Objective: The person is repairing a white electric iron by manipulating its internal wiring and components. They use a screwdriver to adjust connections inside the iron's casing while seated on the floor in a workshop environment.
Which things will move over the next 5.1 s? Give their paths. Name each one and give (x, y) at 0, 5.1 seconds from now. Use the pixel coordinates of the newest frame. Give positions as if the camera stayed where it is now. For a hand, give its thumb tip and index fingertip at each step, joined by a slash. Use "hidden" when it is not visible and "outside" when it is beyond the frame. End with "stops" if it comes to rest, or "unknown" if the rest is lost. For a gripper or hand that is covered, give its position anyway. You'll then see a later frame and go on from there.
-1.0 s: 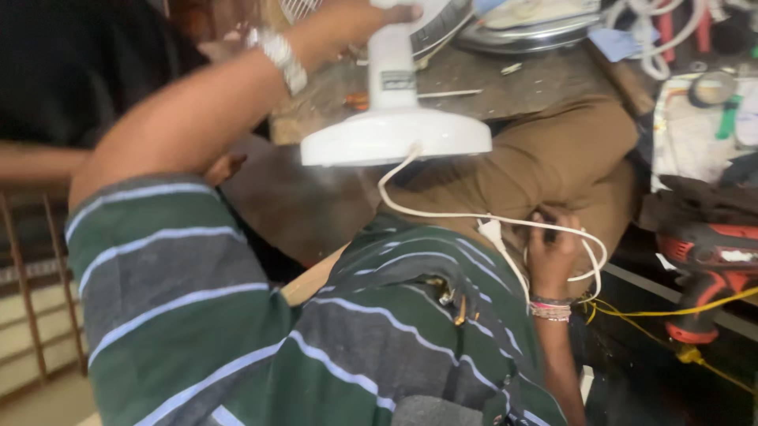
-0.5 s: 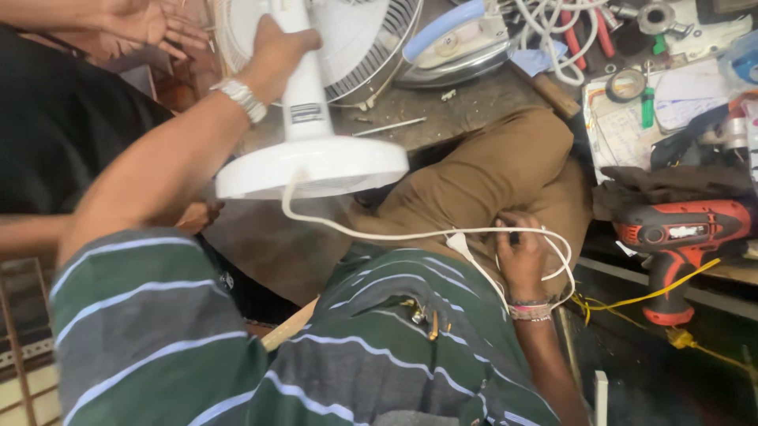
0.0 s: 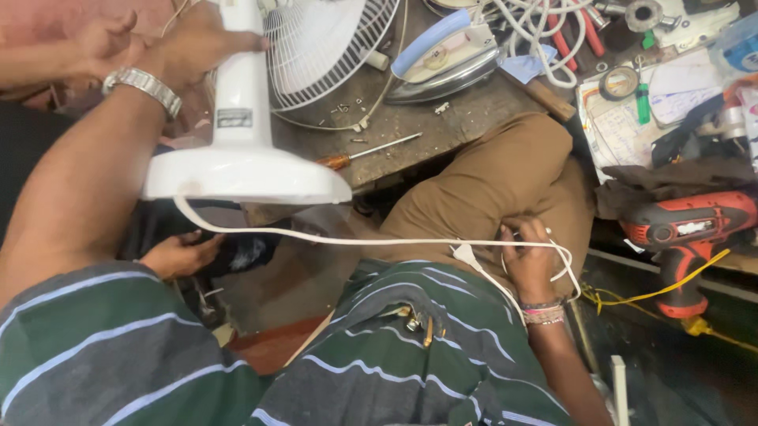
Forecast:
white table fan: (243, 83) (225, 77)
white electric iron: (444, 59) (454, 90)
blue iron handle cover: (429, 41) (432, 80)
left hand: (260, 45)/(249, 38) (438, 60)/(428, 55)
right hand: (503, 230)/(505, 221) (613, 98)/(616, 91)

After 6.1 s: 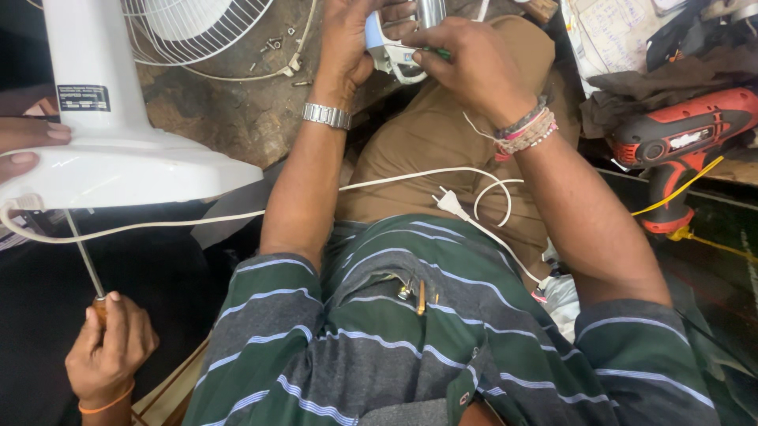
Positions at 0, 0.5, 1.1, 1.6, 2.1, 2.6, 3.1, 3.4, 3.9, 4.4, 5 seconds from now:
white electric iron: (405, 33) (405, 36) (411, 34) (418, 39) (387, 28) (387, 22) (388, 21) (399, 27) (417, 19) (420, 26) (425, 29)
blue iron handle cover: (374, 32) (379, 32) (389, 16) (395, 18) outside outside outside outside outside (395, 0) outside
small green screwdriver: (436, 52) (435, 47) (433, 40) (445, 47) (411, 9) (402, 2) (405, 2) (414, 15) (428, 35) (431, 9) outside
left hand: outside outside (401, 42)/outside (395, 39)/outside (354, 0)/outside outside outside (374, 3)/outside (394, 33)/outside (391, 36)/outside (405, 33)/outside
right hand: (418, 58)/(412, 39) (424, 60)/(408, 41) (433, 53)/(425, 28) (442, 57)/(437, 31) (422, 26)/(419, 5) (409, 17)/outside (412, 18)/outside (408, 26)/outside (431, 45)/(423, 29) (463, 38)/(459, 20) outside

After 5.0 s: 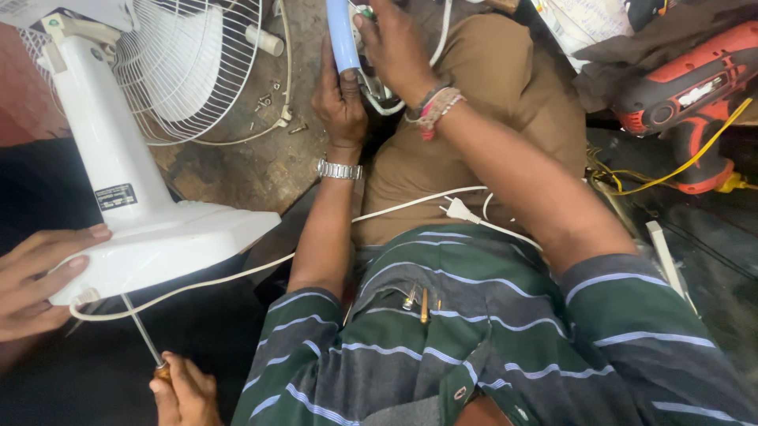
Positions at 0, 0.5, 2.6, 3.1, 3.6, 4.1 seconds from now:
white electric iron: (365, 57) (372, 49) hidden (362, 59) (347, 28) (345, 21)
small green screwdriver: (366, 12) hidden (423, 8) (433, 18) (435, 13) (442, 14)
left hand: (347, 66)/(324, 31) (209, 384)/(207, 380) unknown

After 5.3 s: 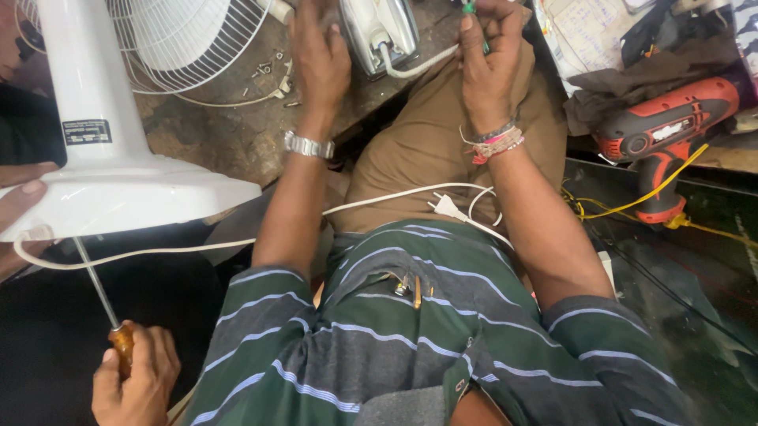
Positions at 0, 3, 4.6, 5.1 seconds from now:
white electric iron: (379, 30) (368, 24) (395, 17) (465, 11)
small green screwdriver: (474, 21) (413, 4) hidden hidden
left hand: (334, 26)/outside (368, 15)/outside (369, 24)/outside (515, 338)/(547, 353)
right hand: (465, 20)/(477, 9) (398, 14)/outside unknown

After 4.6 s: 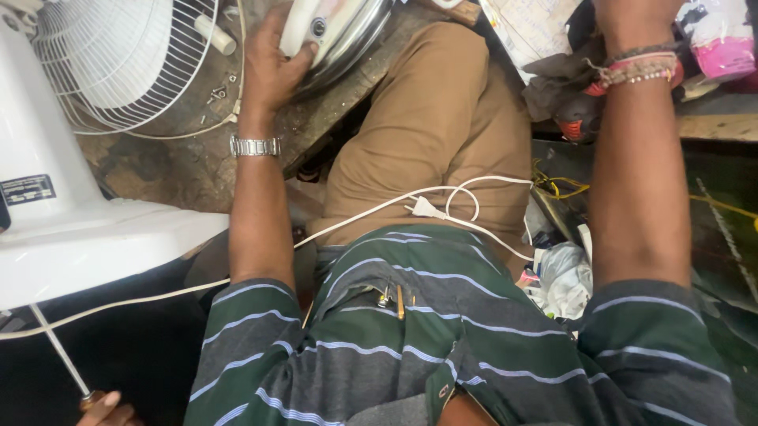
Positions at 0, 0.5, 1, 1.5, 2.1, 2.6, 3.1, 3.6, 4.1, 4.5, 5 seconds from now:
white electric iron: (338, 35) (378, 35) (378, 35) (378, 35) (326, 46) (322, 53) (311, 51) hidden hidden hidden (304, 52)
left hand: (313, 46)/(297, 5) (457, 349)/(495, 357) (467, 420)/(477, 414) outside (325, 54)/(294, 15) (317, 50)/(300, 18) (317, 49)/(302, 20) (317, 44)/(307, 28) (325, 50)/(312, 38) (318, 47)/(309, 33) (316, 48)/(307, 30)

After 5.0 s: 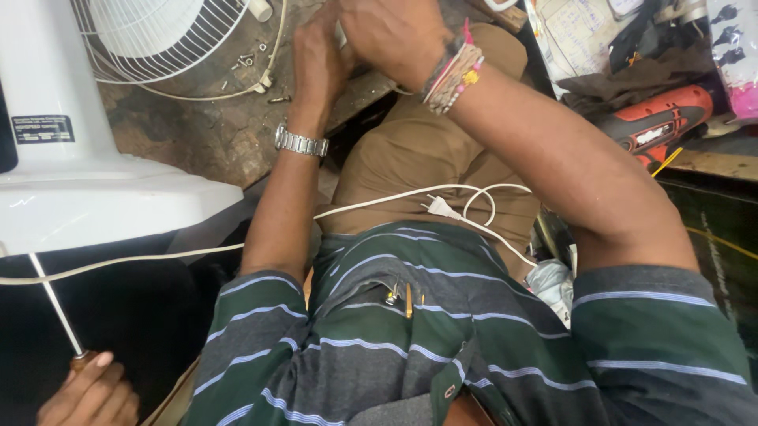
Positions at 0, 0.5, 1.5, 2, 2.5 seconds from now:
white electric iron: (346, 38) (345, 40) (344, 44) (354, 54) (349, 54)
left hand: (356, 35)/(350, 16) (357, 38)/(346, 33) (354, 37)/(343, 30) stops

